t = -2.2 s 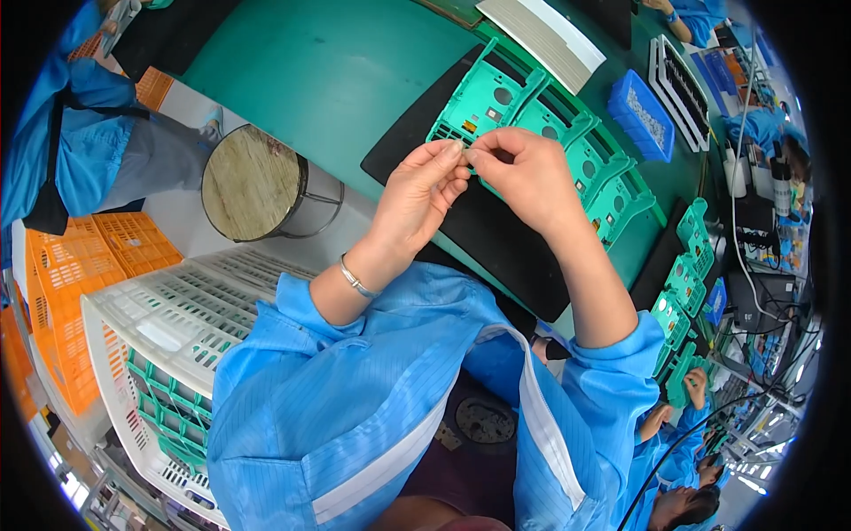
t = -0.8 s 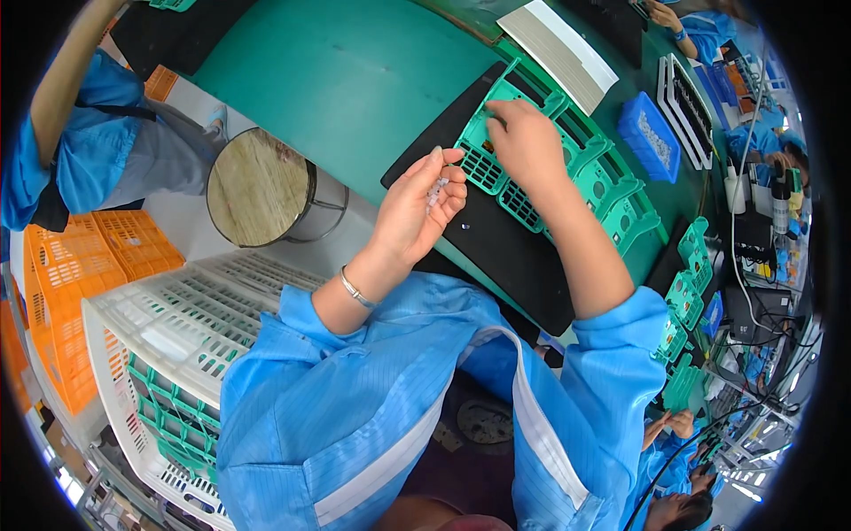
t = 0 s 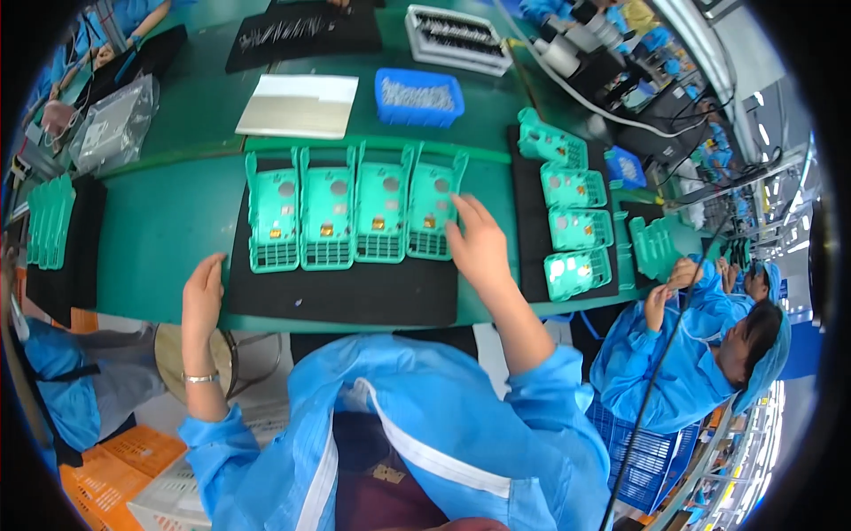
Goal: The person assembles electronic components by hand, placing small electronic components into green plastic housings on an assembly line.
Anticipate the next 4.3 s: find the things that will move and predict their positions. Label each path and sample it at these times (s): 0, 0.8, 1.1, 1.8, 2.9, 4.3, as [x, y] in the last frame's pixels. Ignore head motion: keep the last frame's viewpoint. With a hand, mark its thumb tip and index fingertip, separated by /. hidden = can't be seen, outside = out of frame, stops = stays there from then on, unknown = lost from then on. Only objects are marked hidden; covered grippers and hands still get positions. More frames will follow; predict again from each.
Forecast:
black foam tray with four green housings: [348, 232] [329, 256] [377, 227] [590, 213] [570, 211] [570, 211]
left hand: [214, 263]/[221, 256] [224, 279]/[230, 259] [236, 232]/[240, 209] [506, 156]/[506, 152] [371, 201]/[380, 195] [380, 205]/[389, 201]
right hand: [446, 227]/[446, 200] [441, 300]/[431, 249] [494, 304]/[496, 247] [599, 290]/[608, 273] [403, 249]/[397, 239] [409, 254]/[404, 247]

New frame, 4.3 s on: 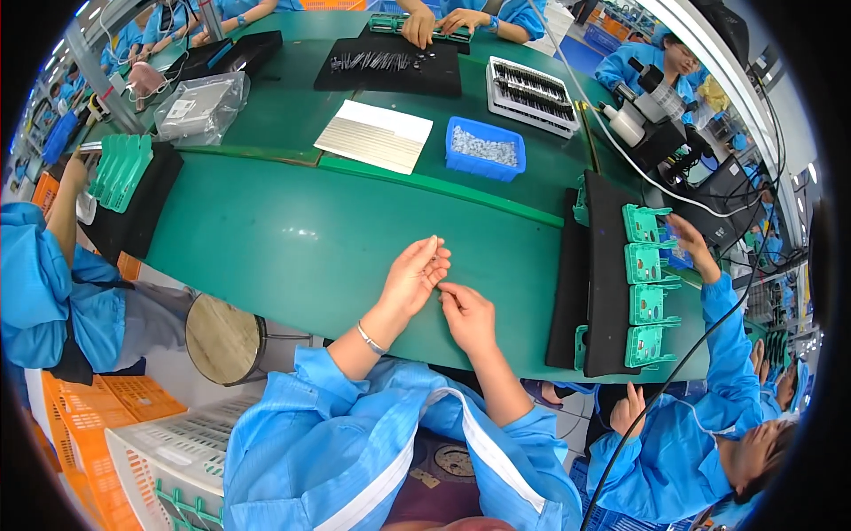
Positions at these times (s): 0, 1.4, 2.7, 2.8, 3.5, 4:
black foam tray with four green housings: [126, 179] [126, 179] [126, 179] [126, 179] [182, 183] [240, 188]
left hand: [429, 243]/[437, 242] [442, 236]/[456, 241] [424, 235]/[436, 235] [420, 235]/[431, 235] [385, 286]/[397, 282] [379, 313]/[385, 312]
right hand: [446, 295]/[443, 287] [455, 288]/[450, 281] [453, 284]/[449, 276] [452, 284]/[448, 276] [402, 290]/[395, 281] [317, 200]/[300, 201]

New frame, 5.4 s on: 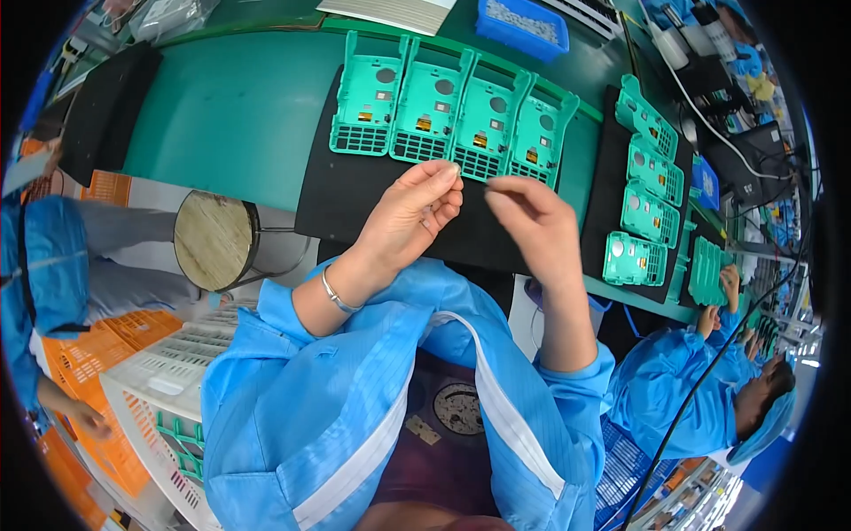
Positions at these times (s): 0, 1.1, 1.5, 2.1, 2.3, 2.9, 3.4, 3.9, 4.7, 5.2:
left hand: [443, 171]/[452, 169] [438, 179]/[454, 163] [440, 184]/[455, 170] [434, 186]/[449, 174] [424, 185]/[441, 182] [432, 187]/[445, 182] [431, 178]/[440, 181] [435, 167]/[441, 164] [427, 166]/[436, 160] [423, 160]/[432, 154]
right hand: [495, 200]/[495, 187] [525, 166]/[526, 163] [511, 158]/[514, 156] [514, 148]/[519, 146] [546, 132]/[544, 134] [530, 140]/[529, 142] [528, 140]/[529, 144] [537, 158]/[524, 139] [475, 181]/[469, 172] [466, 182]/[462, 172]

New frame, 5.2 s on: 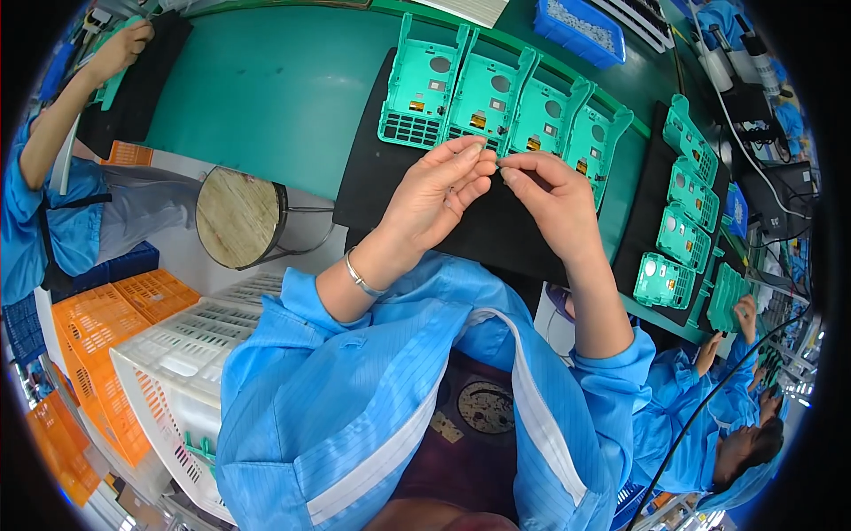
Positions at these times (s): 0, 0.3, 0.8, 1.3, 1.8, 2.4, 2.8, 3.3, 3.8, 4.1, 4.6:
handful of small translucent components: hidden hidden hidden [443, 195] [441, 191] [435, 166] [440, 176] [431, 173] [398, 167] [386, 160] [384, 155]
left hand: [469, 148]/[479, 143] [466, 145]/[476, 143] [478, 159]/[489, 154] [456, 155]/[473, 141] [454, 155]/[469, 145] [422, 123]/[454, 112] [425, 127]/[463, 121] [424, 134]/[451, 124] [389, 130]/[414, 116] [375, 121]/[401, 108] [369, 113]/[396, 100]
right hand: [511, 174]/[508, 163] [497, 167]/[496, 155] [504, 165]/[503, 163] [534, 118]/[532, 117] [531, 113]/[534, 112] [535, 136]/[526, 115] [456, 159]/[452, 149] [485, 99]/[488, 103] [472, 87]/[478, 96] [474, 95]/[479, 96] [484, 111]/[469, 92]

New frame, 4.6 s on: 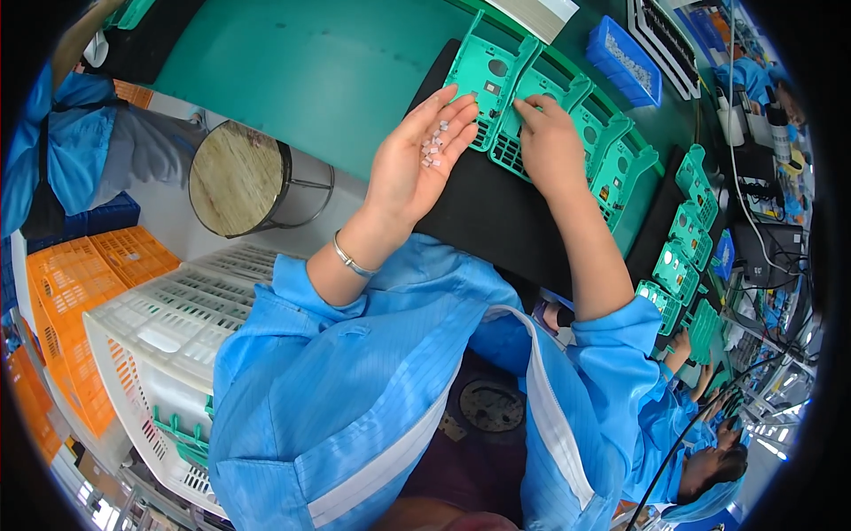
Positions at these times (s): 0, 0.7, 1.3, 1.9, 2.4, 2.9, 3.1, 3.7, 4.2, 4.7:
black foam tray with four green housings: [528, 167] [528, 167] [528, 167] [528, 167] [528, 167] [528, 167] [528, 167] [528, 167] [530, 163] [552, 207]
handful of small translucent components: [433, 145] [439, 150] [414, 142] [405, 152] [405, 154] [404, 157] [400, 157] hidden hidden hidden
left hand: [430, 99]/[455, 92] [428, 103]/[458, 91] [409, 102]/[432, 91] [407, 109]/[422, 97] [406, 109]/[422, 97] [406, 113]/[421, 101] [403, 112]/[418, 99] [385, 89]/[401, 98] [405, 101]/[396, 102] [431, 162]/[408, 171]
right hand: [530, 123]/[520, 101] [458, 154]/[459, 146] [473, 80]/[478, 92] [465, 69]/[470, 74] [464, 68]/[469, 75] [470, 76]/[477, 80] [467, 70]/[472, 66] [462, 101]/[460, 84] [613, 205]/[624, 195] [614, 202]/[624, 204]

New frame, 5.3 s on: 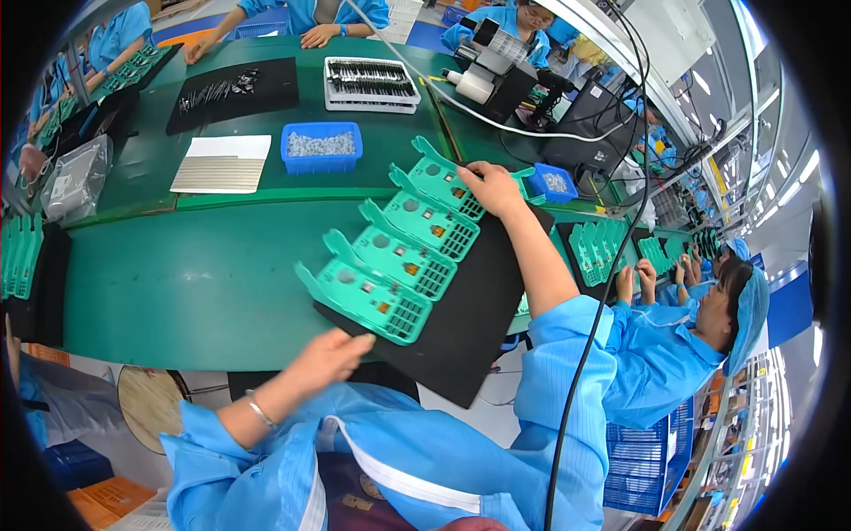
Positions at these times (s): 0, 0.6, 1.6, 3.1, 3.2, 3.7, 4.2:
black foam tray with four green housings: [425, 272] [438, 253] [410, 247] stops
black foam tray with four green housings: [32, 265] hidden [126, 273] [242, 282] stops
handful of small translucent components: hidden hidden hidden hidden hidden [201, 294] [220, 298]
left hand: [370, 338]/[362, 355] [465, 366]/[472, 377] [244, 350]/[257, 354] [165, 291]/[167, 284] [152, 284]/[159, 279] [179, 266]/[202, 253] [196, 271]/[223, 257]
right hand: [460, 173]/[470, 171] [409, 178]/[420, 164] [191, 272]/[206, 250] [368, 271]/[374, 255] [373, 272]/[376, 255] [234, 312]/[228, 302] [228, 303]/[223, 297]

